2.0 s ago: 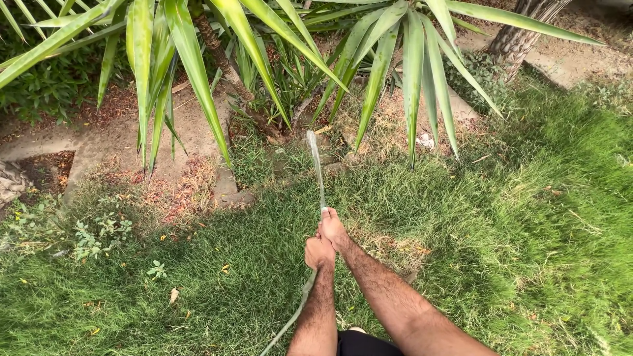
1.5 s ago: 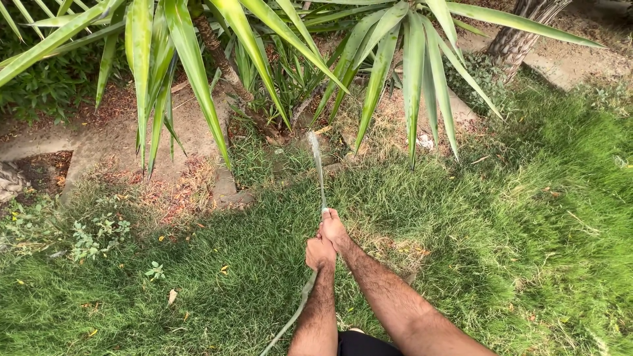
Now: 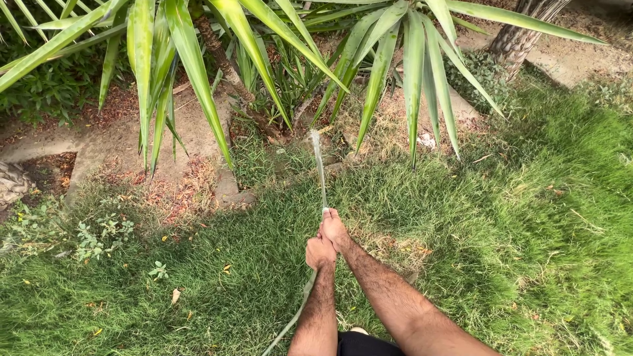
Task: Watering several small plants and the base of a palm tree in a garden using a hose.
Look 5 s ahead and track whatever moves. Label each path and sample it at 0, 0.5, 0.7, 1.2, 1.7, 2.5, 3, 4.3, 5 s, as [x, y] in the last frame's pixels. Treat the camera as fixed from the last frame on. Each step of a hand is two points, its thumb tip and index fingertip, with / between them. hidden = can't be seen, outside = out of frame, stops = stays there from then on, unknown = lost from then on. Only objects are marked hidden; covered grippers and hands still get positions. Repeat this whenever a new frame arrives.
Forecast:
left hand: [323, 225]/[329, 246] [322, 228]/[328, 252] [322, 231]/[328, 254] [323, 231]/[328, 254] [325, 232]/[328, 252] [318, 233]/[325, 251] stops
right hand: [325, 211]/[321, 213] [323, 216]/[320, 217] [323, 218]/[320, 219] [324, 219]/[320, 220] [325, 218]/[321, 219] [315, 219]/[312, 224] [307, 216]/[305, 220] stops

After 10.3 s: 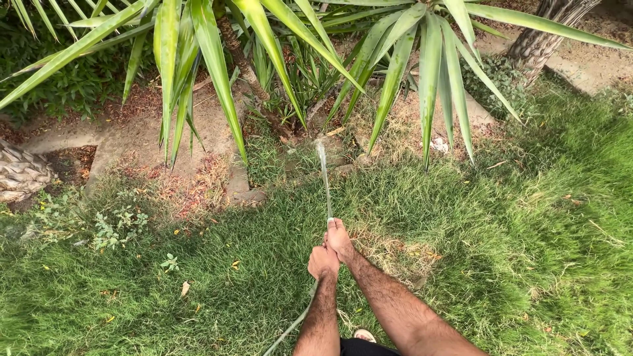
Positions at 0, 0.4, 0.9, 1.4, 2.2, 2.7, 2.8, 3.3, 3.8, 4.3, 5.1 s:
left hand: [329, 236]/[330, 256] [329, 237]/[329, 255] [328, 238]/[328, 256] [328, 242]/[327, 254] [326, 240]/[326, 255] [326, 241]/[327, 255] [326, 241]/[327, 255] [334, 241]/[335, 256] [339, 247]/[338, 260] stops
right hand: [330, 221]/[326, 221] [330, 222]/[327, 223] [330, 222]/[326, 224] [320, 221]/[319, 224] [317, 222]/[315, 225] [317, 222]/[315, 225] [318, 222]/[316, 226] [327, 226]/[324, 230] [339, 223]/[339, 226] stops

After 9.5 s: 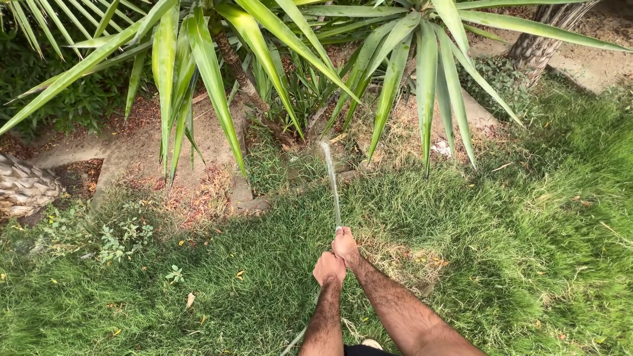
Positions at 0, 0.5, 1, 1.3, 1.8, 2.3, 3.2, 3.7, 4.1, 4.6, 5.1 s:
green garden hose: [318, 301] [318, 302] [318, 301] [319, 300] [307, 329] [305, 332] [333, 303] [304, 331] [289, 334] [298, 294] [283, 324]
left hand: [339, 251]/[337, 264] [339, 252]/[336, 264] [340, 251]/[337, 265] [340, 252]/[336, 264] [338, 254]/[336, 265] [333, 256]/[331, 266] [362, 252]/[357, 264] [336, 245]/[335, 262] [307, 247]/[309, 260] [317, 238]/[318, 252] [327, 233]/[331, 251]
right hand: [339, 228]/[335, 231] [339, 228]/[337, 230] [339, 228]/[337, 230] [339, 229]/[337, 230] [336, 231]/[335, 234] [328, 232]/[327, 237] [360, 230]/[356, 234] [336, 228]/[333, 232] [304, 227]/[303, 232] [319, 219]/[315, 226] [328, 216]/[328, 222]

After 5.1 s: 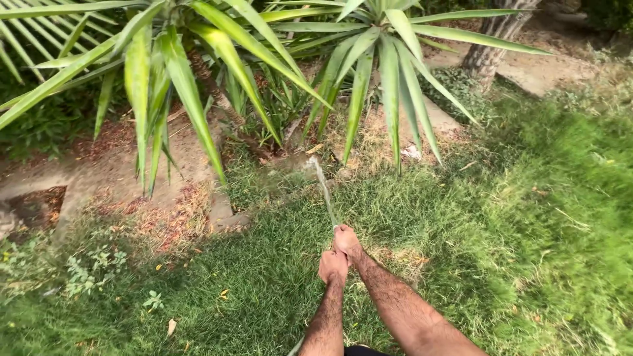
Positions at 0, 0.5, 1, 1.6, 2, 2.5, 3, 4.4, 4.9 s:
green garden hose: [301, 341] [305, 336] [314, 318] [320, 309] [314, 306] [315, 283] [336, 209] [302, 276] [301, 273]
left hand: [339, 242]/[343, 260] [312, 234]/[327, 249] [333, 221]/[339, 237] [336, 222]/[344, 237] [314, 222]/[325, 236] [313, 218]/[323, 233] [337, 213]/[343, 230] [307, 211]/[315, 227] [306, 210]/[314, 223]
right hand: [335, 226]/[334, 232] [308, 225]/[307, 228] [333, 218]/[328, 218] [336, 215]/[334, 214] [312, 216]/[310, 216] [311, 212]/[309, 212] [337, 210]/[334, 208] [310, 207]/[310, 208] [309, 203]/[308, 205]

